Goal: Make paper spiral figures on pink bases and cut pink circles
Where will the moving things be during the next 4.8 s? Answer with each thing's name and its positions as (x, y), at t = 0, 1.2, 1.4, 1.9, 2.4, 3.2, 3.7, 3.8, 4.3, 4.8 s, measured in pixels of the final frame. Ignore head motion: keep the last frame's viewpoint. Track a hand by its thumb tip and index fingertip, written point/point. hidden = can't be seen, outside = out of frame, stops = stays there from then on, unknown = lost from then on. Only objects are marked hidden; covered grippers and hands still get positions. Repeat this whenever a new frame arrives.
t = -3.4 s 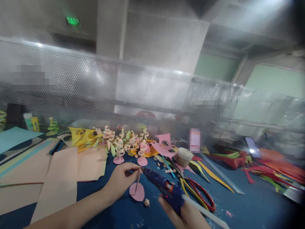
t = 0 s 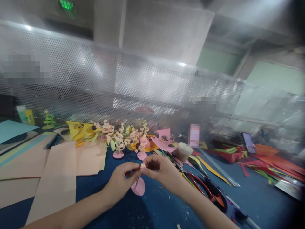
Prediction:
pink round base with paper stem: (138, 186) (132, 171) (132, 171) (133, 172) (133, 170) (130, 173) (131, 173) (133, 173) (134, 175) (134, 176)
small peach paper star: (143, 167) (137, 155) (136, 153) (137, 154) (131, 161) (129, 152) (135, 155) stops
left hand: (141, 171)/(143, 176) (134, 161)/(136, 160) (135, 165)/(136, 163) (136, 166)/(136, 167) (136, 166)/(136, 162) (137, 164)/(138, 168) (138, 163)/(139, 165) (137, 162)/(140, 166) (137, 162)/(140, 164) (137, 163)/(140, 161)
right hand: (142, 169)/(144, 169) (144, 173)/(140, 172) (145, 174)/(141, 174) (146, 177)/(141, 175) stops

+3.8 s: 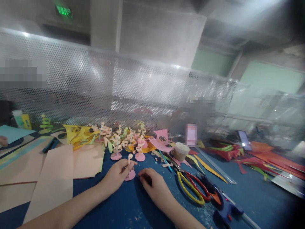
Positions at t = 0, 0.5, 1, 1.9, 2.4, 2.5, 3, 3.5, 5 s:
small peach paper star: (131, 156) (130, 155) (132, 156) (126, 164) (118, 162) (123, 160) (128, 154) (131, 153) (136, 161)
left hand: (134, 163)/(137, 167) (134, 163)/(137, 165) (134, 164)/(137, 162) (137, 176)/(137, 164) (135, 164)/(136, 165) (138, 163)/(136, 168) (138, 162)/(135, 164) (130, 165)/(132, 171) (121, 169)/(131, 165)
right hand: (143, 177)/(138, 176) (143, 178)/(138, 177) (143, 178)/(138, 177) (143, 176)/(140, 178) (140, 179)/(138, 175) (139, 178)/(136, 175) (133, 173)/(129, 174) (131, 174)/(129, 175) (137, 174)/(132, 169)

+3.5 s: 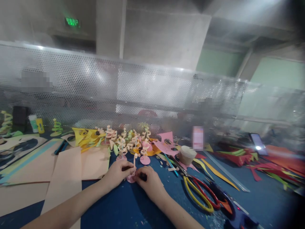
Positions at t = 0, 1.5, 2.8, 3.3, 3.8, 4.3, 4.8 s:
pink round base with paper stem: (132, 176) (133, 176) (134, 173) (130, 163) stops
small peach paper star: (136, 156) (141, 164) (140, 155) (129, 147) (134, 149) stops
long peach paper strip: (65, 182) (65, 182) (65, 182) (65, 182) (65, 182) (64, 200) (81, 193)
left hand: (135, 168)/(137, 174) (127, 172)/(136, 168) (108, 156)/(113, 156) (91, 155)/(94, 154) (78, 157)/(79, 149) (76, 158)/(76, 152) (90, 148)/(93, 144)
right hand: (137, 177)/(135, 178) (143, 177)/(137, 172) (140, 173)/(137, 174) (132, 161)/(131, 162) (133, 164)/(131, 164) (134, 174)/(135, 176) (99, 226)/(96, 210)

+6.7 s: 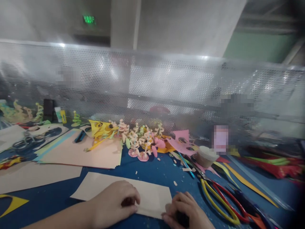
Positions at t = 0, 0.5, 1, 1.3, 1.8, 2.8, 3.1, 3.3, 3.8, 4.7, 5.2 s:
long peach paper strip: (128, 190) (126, 190) (125, 190) (125, 191) (125, 191) (128, 189) (127, 191) (127, 192) (126, 191) (122, 187) (118, 186)
left hand: (135, 209)/(139, 208) (134, 207)/(148, 218) (140, 213)/(148, 217) (141, 215)/(147, 217) (140, 213)/(147, 217) (128, 211)/(130, 210) (116, 206)/(120, 207) (115, 206)/(119, 207) (111, 205)/(112, 204) (99, 203)/(98, 199) (87, 200)/(88, 197)
right hand: (164, 213)/(170, 220) (165, 212)/(173, 219) (174, 210)/(166, 212) outside/(150, 212) (170, 221)/(167, 221) unknown

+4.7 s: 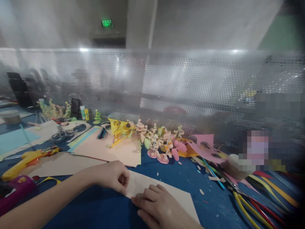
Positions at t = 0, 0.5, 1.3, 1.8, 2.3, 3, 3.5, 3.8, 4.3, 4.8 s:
long peach paper strip: (144, 185) (140, 184) (142, 181) (141, 181) (140, 181) (139, 187) (148, 181) (154, 178) (164, 171) (156, 176)
left hand: (126, 197)/(125, 194) (115, 193)/(115, 190) (110, 190)/(110, 187) (105, 187)/(105, 185) (99, 185)/(103, 183) (94, 186)/(102, 184) (87, 115)/(88, 113) (129, 145)/(131, 155) (146, 155)/(150, 151) (154, 176)/(153, 166)
right hand: (139, 213)/(131, 204) (134, 216)/(124, 199) (121, 203)/(114, 195) (117, 203)/(111, 191) (117, 207)/(111, 192) unknown

